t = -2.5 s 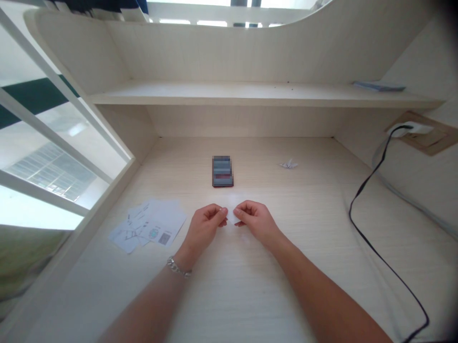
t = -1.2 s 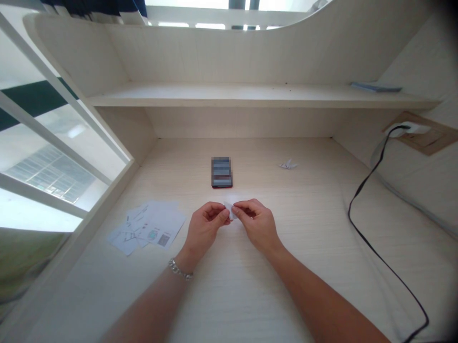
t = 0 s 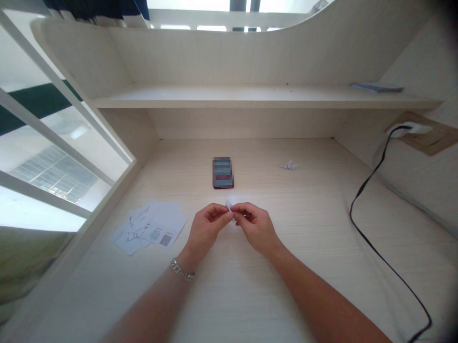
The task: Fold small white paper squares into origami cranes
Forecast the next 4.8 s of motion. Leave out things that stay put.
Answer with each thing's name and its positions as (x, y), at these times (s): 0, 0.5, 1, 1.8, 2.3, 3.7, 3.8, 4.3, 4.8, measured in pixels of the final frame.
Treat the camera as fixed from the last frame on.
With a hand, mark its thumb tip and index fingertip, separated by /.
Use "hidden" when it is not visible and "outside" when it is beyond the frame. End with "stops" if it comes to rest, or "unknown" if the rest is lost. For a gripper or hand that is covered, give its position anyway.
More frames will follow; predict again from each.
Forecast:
left hand: (232, 216)/(230, 213) (227, 213)/(227, 211) (228, 212)/(226, 205) (232, 216)/(231, 213) (232, 216)/(231, 214) (233, 218)/(233, 215) (233, 218)/(233, 216) (238, 222)/(237, 225) (233, 216)/(231, 220)
right hand: (235, 213)/(231, 210) (233, 216)/(230, 210) (232, 216)/(230, 208) (233, 213)/(232, 210) (234, 212)/(231, 211) (235, 214)/(232, 213) (234, 213)/(232, 214) (237, 211)/(236, 214) (232, 215)/(233, 221)

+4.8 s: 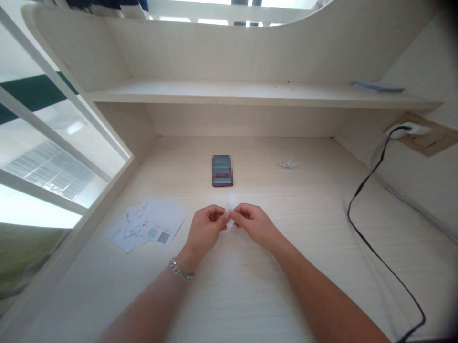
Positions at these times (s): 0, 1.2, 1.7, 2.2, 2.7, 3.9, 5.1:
small white folded origami paper: (230, 215) (226, 214) (225, 219) (231, 205) (230, 205) (231, 212) (226, 214)
left hand: (232, 214)/(230, 218) (232, 216)/(231, 215) (226, 210)/(224, 213) (230, 212)/(225, 207) (229, 212)/(225, 208) (230, 215)/(223, 207) (225, 208)/(224, 210)
right hand: (231, 213)/(232, 219) (225, 225)/(231, 231) (227, 220)/(228, 223) (234, 209)/(235, 203) (233, 210)/(235, 204) (232, 213)/(237, 206) (228, 223)/(230, 211)

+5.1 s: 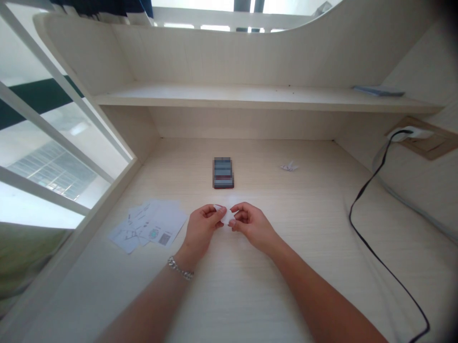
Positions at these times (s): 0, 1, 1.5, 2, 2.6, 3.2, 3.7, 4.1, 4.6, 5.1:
left hand: (226, 211)/(226, 212) (219, 204)/(225, 210) (229, 215)/(224, 207) (225, 209)/(226, 202) (229, 214)/(227, 208) (231, 217)/(228, 213) (231, 218)/(226, 211) (231, 217)/(229, 212) (231, 218)/(229, 216) (232, 219)/(231, 217)
right hand: (230, 225)/(232, 213) (229, 225)/(233, 218) (229, 226)/(233, 218) (230, 221)/(232, 220) (233, 215)/(234, 211) (232, 216)/(234, 216) (231, 218)/(231, 212) (232, 217)/(232, 214) (230, 218)/(231, 217) (230, 218)/(231, 222)

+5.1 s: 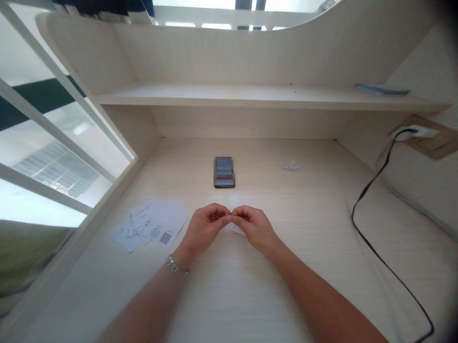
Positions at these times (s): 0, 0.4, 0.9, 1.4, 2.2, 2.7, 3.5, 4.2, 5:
small white folded origami paper: (233, 223) (232, 224) (231, 223) (229, 219) (230, 211) (235, 207) (242, 210) (234, 219) (233, 213)
left hand: (233, 219)/(231, 216) (233, 218)/(231, 216) (230, 215)/(226, 217) (228, 212)/(226, 207) (229, 214)/(222, 208) (233, 216)/(228, 213) (231, 217)/(227, 212) (233, 214)/(233, 220) (231, 213)/(231, 219)
right hand: (231, 217)/(231, 222) (231, 216)/(232, 222) (231, 218)/(229, 217) (230, 217)/(232, 213) (238, 209)/(233, 208) (240, 204)/(236, 213) (242, 203)/(240, 209) (233, 215)/(237, 205) (230, 215)/(233, 222)

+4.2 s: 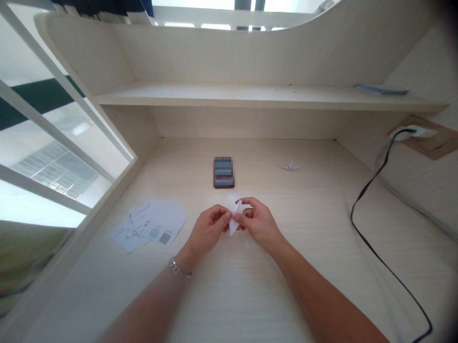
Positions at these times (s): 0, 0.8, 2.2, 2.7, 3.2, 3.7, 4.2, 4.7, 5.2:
left hand: (232, 214)/(232, 220) (230, 213)/(230, 219) (231, 214)/(229, 207) (230, 215)/(228, 209) (232, 217)/(231, 215) stops
right hand: (233, 215)/(237, 205) (230, 215)/(233, 222) (236, 212)/(233, 207) (234, 213)/(233, 209) (234, 217)/(233, 214) stops

